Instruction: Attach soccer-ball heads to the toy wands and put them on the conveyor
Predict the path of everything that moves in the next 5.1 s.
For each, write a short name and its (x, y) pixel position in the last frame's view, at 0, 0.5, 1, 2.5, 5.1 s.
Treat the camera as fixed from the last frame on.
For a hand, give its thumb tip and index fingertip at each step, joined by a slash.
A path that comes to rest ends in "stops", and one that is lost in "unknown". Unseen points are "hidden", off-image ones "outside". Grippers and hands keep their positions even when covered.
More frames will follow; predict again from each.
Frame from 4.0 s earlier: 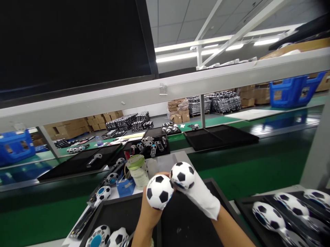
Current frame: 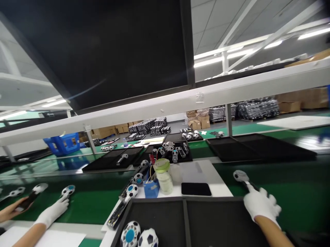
soccer-ball toy wand: hidden hidden (191, 201) (260, 185) (260, 185)
soccer-ball toy wand: (247, 185) (264, 187) stops
soccer-ball toy wand: (148, 239) (148, 239) (148, 239) outside (184, 206)
soccer-ball toy wand: hidden hidden hidden outside (240, 223)
right hand: (254, 192)/(248, 186) (232, 181)/(231, 177) (218, 243)/(209, 236) unknown

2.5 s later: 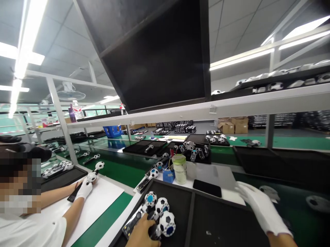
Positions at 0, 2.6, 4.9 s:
soccer-ball toy wand: (159, 211) (188, 188) hidden
soccer-ball toy wand: (164, 226) (223, 205) hidden
left hand: (158, 246)/(157, 227) (202, 193)/(201, 195) unknown

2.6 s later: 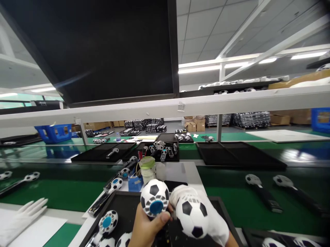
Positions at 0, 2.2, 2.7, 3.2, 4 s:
soccer-ball toy wand: (155, 200) hidden hidden (194, 211) (197, 225)
soccer-ball toy wand: (192, 215) hidden hidden (173, 188) (173, 199)

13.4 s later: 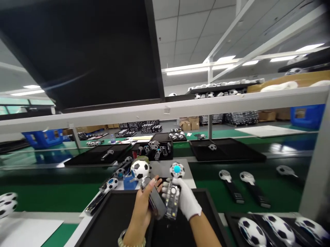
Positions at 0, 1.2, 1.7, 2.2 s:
soccer-ball toy wand: (148, 187) (143, 209) (147, 212) (159, 211)
soccer-ball toy wand: (174, 189) (184, 186) (216, 185) (210, 192)
left hand: (153, 177)/(156, 177) (157, 206)/(153, 193) (159, 206)/(154, 195) (175, 229)/(162, 190)
right hand: (171, 177)/(168, 179) (182, 172)/(182, 175) (206, 189)/(215, 186) (168, 185)/(160, 181)

